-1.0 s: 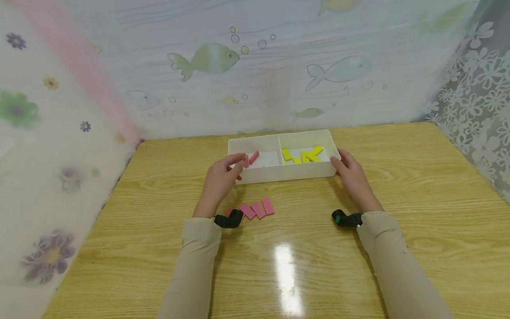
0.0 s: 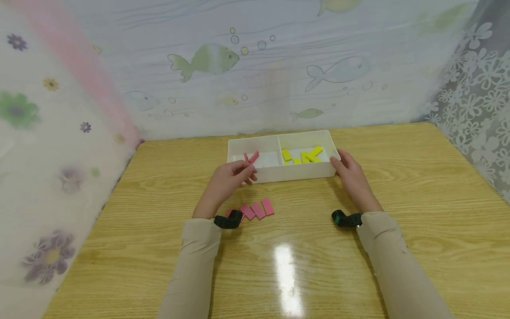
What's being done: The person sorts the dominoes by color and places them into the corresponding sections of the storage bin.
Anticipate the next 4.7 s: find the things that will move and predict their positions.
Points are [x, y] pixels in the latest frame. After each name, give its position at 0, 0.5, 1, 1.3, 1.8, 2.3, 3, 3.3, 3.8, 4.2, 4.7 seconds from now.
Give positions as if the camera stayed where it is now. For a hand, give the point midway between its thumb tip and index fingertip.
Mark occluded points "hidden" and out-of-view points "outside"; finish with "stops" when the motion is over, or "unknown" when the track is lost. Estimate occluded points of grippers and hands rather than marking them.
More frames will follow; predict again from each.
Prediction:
left hand: [252, 171] [257, 181] [256, 188] [257, 193] [251, 196] [250, 198] [254, 202] [256, 203] stops

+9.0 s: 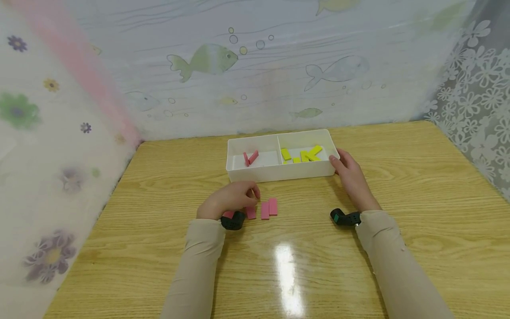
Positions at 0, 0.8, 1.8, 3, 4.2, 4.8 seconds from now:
pink domino: [251, 212] [252, 212] [252, 207] [247, 200] [241, 164] [243, 166]
left hand: [254, 201] [256, 202] [254, 196] [247, 189] [235, 163] [240, 168]

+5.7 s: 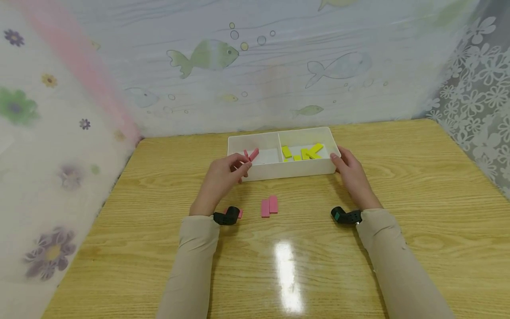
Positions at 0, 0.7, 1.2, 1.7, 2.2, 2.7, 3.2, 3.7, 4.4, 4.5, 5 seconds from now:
pink domino: [265, 208] [265, 208] [265, 208] [268, 210] [268, 211] [268, 212] [263, 204] [263, 191] [257, 169] [256, 167] [256, 171]
left hand: [248, 166] [259, 190] [270, 201] [270, 205] [268, 207] [265, 208] [262, 196] [260, 185] [253, 171] stops

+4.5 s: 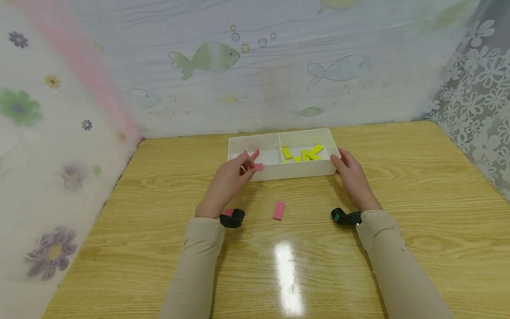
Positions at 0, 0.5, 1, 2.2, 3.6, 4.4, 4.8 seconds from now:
pink domino: [257, 167] [257, 172] [264, 183] [268, 187] [269, 193] stops
left hand: [253, 171] [255, 172] [261, 181] [266, 185] [267, 190] stops

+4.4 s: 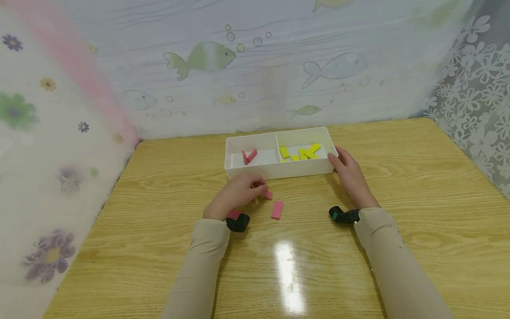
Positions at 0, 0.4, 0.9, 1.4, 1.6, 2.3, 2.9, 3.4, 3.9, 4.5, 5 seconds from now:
pink domino: [267, 194] [267, 192] [264, 180] [259, 159] [258, 156] [263, 154] stops
left hand: [265, 190] [264, 190] [259, 179] [253, 162] [253, 159] [253, 164] [260, 175] [264, 184] [271, 197] [277, 202] [273, 203]

